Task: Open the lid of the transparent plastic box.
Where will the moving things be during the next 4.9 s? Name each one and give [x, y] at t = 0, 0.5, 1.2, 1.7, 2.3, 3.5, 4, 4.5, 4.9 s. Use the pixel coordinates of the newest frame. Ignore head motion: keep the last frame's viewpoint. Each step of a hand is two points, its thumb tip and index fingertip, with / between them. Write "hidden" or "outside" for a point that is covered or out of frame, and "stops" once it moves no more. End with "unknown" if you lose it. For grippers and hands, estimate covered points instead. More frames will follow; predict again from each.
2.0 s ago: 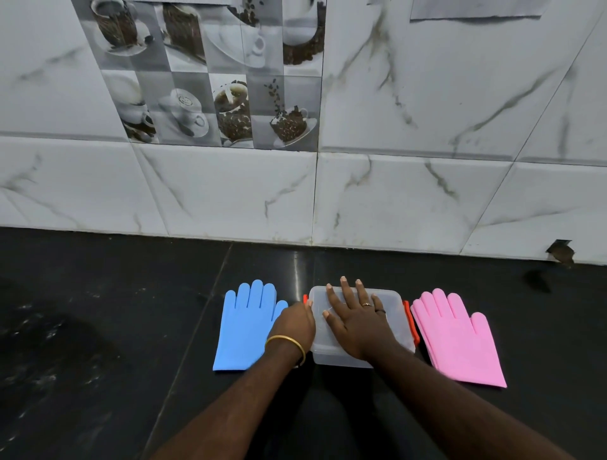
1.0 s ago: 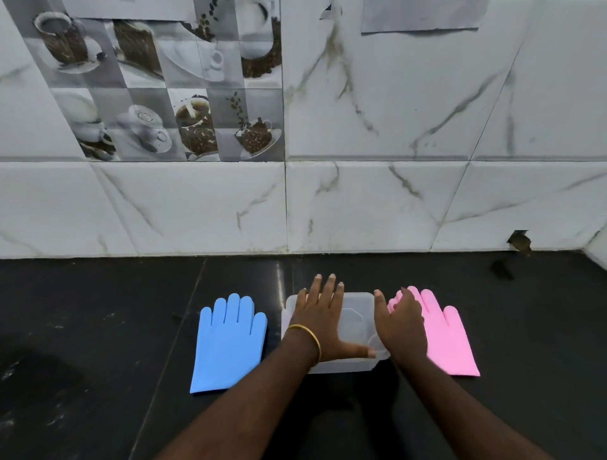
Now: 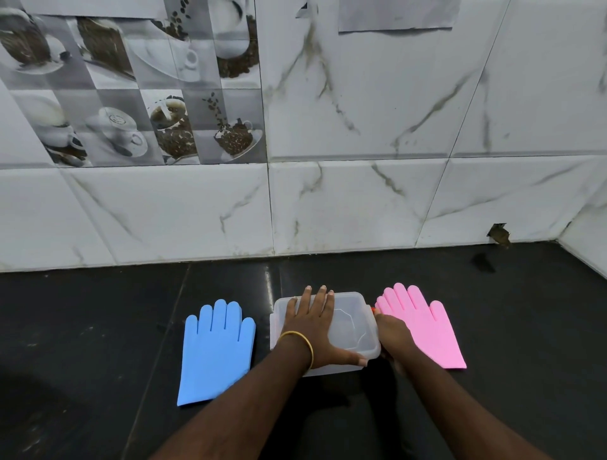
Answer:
transparent plastic lid: [325, 326] [325, 326] [324, 325] [321, 325] [342, 298] [317, 253] [314, 281] stops
left hand: [361, 359]/[332, 290] [293, 291]/[279, 276] [274, 346]/[280, 341] [277, 341]/[280, 338] [253, 324]/[253, 341] [274, 273]/[272, 260] [270, 310]/[273, 299] [276, 314]/[275, 306] [249, 303]/[246, 290]
right hand: [370, 315]/[366, 326] [369, 294]/[377, 294] [285, 377]/[264, 316] [285, 364]/[267, 310] [307, 330]/[291, 264] [359, 256]/[354, 250] [355, 280]/[350, 289] [354, 290]/[354, 300] [332, 272]/[344, 281]

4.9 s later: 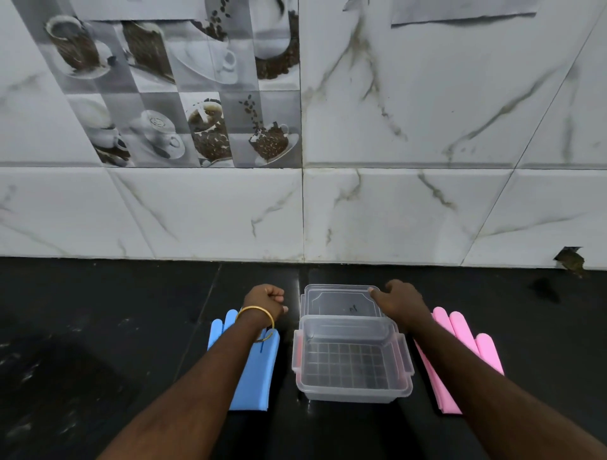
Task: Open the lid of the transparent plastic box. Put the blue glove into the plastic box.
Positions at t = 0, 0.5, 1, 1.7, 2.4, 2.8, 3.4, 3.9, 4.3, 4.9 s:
blue rubber gloves: [250, 365] [250, 365] [249, 358] [254, 299] [368, 293] [358, 302] [359, 333] [353, 341] [352, 348] [344, 356]
left hand: [283, 312]/[281, 298] [234, 337]/[224, 336] [237, 372]/[215, 363] [247, 300]/[241, 293] [306, 305]/[346, 311] [332, 293]/[372, 289] [332, 303]/[356, 311] [332, 317]/[359, 325] [341, 326]/[358, 332] [330, 352]/[307, 342]
right hand: [371, 290]/[384, 301] [287, 291]/[301, 281] [246, 307]/[266, 285] [242, 340]/[234, 377] [384, 294]/[375, 281] [394, 308]/[378, 293] [394, 339]/[401, 317] [378, 352]/[374, 329] [376, 355]/[376, 345] [375, 359]/[370, 345]

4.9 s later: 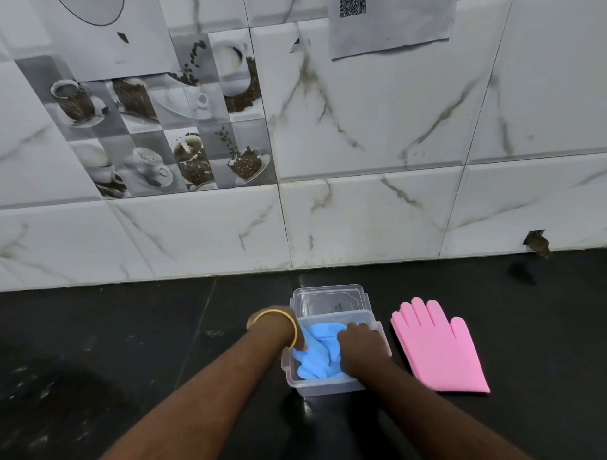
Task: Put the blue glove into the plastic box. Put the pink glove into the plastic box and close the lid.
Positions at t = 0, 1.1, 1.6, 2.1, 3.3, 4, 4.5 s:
blue rubber gloves: [322, 351] [333, 356] stops
pink rubber gloves: [440, 348] [440, 348] [440, 348] [440, 348] [433, 330] [453, 307] [419, 280]
left hand: [303, 346]/[283, 341] [324, 372]/[324, 339] [326, 366]/[327, 339] [393, 329]/[384, 317] [445, 359]/[445, 339] [483, 337]/[475, 328] [401, 288]/[416, 317]
right hand: [348, 350]/[344, 338] [342, 346]/[337, 335] [350, 351]/[343, 342] [420, 304]/[410, 294] [462, 345]/[452, 344] [491, 308]/[437, 302] [454, 295]/[426, 273]

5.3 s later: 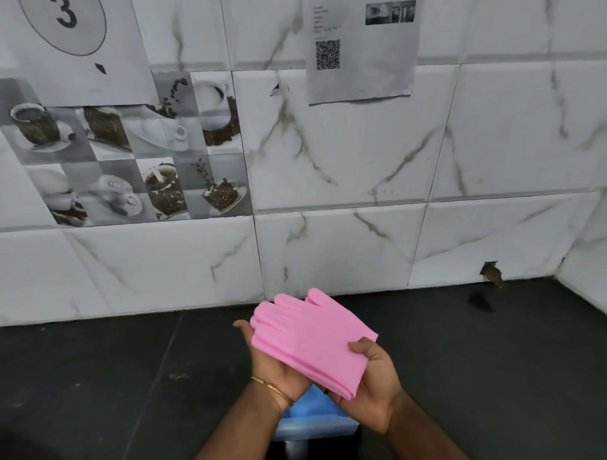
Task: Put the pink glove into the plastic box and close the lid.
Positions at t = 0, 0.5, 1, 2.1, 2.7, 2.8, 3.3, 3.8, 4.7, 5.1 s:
pink rubber gloves: [314, 340] [284, 364] [296, 381] [306, 390] [304, 392] [303, 392] [304, 381] [305, 392] [294, 385] [294, 385]
left hand: [259, 311]/[305, 306] [270, 337]/[287, 335] [293, 390]/[301, 374] [286, 405]/[300, 369] [296, 414]/[310, 361] [296, 415]/[309, 362] [307, 409]/[310, 353] [308, 421]/[313, 370] [268, 340]/[263, 346] [269, 333]/[267, 348]
right hand: [341, 349]/[318, 337] [325, 367]/[339, 356] [337, 376]/[343, 348] [334, 390]/[326, 368] [325, 375]/[320, 364] [323, 375]/[320, 363] [335, 402]/[316, 353] [321, 388]/[317, 371] [340, 337]/[345, 334] [333, 338]/[344, 345]

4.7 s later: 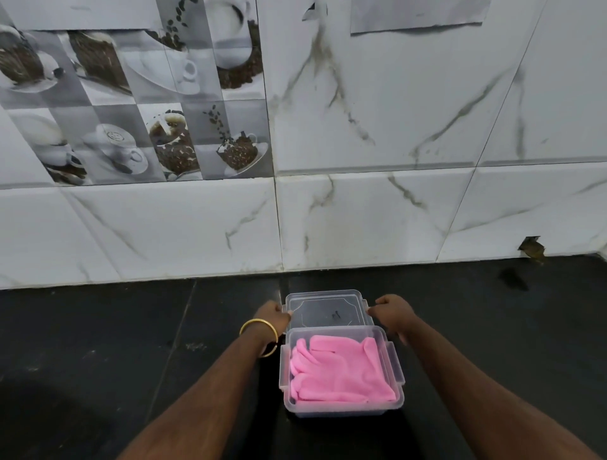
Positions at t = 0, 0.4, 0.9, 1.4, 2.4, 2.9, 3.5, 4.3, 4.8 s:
transparent plastic lid: [326, 311] [326, 310] [333, 275] [342, 359] [338, 363] [327, 360] [315, 353] [325, 351] [325, 351]
left hand: [290, 313]/[284, 319] [290, 306]/[288, 321] [266, 259]/[280, 277] [284, 363]/[275, 346] [289, 371]/[282, 355] [333, 359]/[309, 314] [320, 344]/[298, 308] [296, 347]/[281, 358] [287, 339]/[267, 330]
right hand: [369, 314]/[374, 311] [360, 314]/[370, 321] [397, 271]/[387, 271] [393, 351]/[400, 340] [386, 353]/[392, 341] [332, 346]/[338, 310] [319, 336]/[326, 302] [295, 339]/[293, 309] [292, 339]/[292, 309]

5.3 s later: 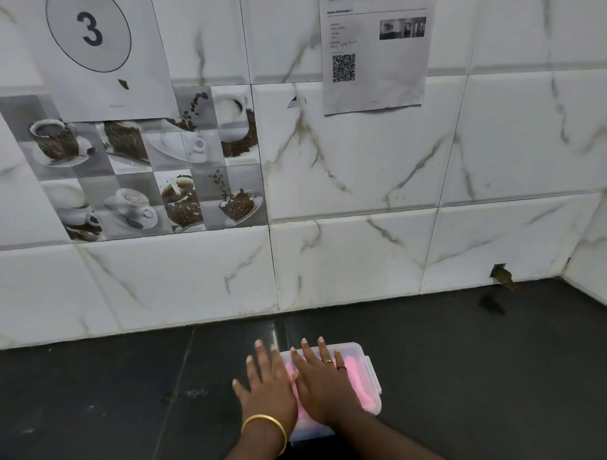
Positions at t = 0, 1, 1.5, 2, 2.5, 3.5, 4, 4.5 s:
transparent plastic lid: [324, 384] [325, 380] [324, 381] [323, 384] [331, 384] [308, 327] [304, 309] [303, 307]
transparent plastic box with red latches: [322, 396] [354, 391] [362, 395] [352, 396] [351, 400] [308, 333] [304, 315] [303, 315]
pink rubber gloves: [324, 388] [324, 388] [324, 388] [324, 388] [332, 388] [307, 331] [303, 312] [302, 309]
left hand: [290, 373]/[270, 344] [350, 412]/[329, 340] [352, 415]/[328, 342] [350, 417]/[329, 345] [340, 414]/[297, 361] [289, 351]/[271, 351] [287, 329]/[272, 328] [299, 324]/[279, 296]
right hand: [296, 373]/[291, 346] [362, 377]/[370, 385] [366, 379]/[365, 388] [370, 375]/[378, 358] [364, 405]/[374, 377] [330, 346]/[347, 331] [325, 324]/[339, 305] [311, 331]/[314, 301]

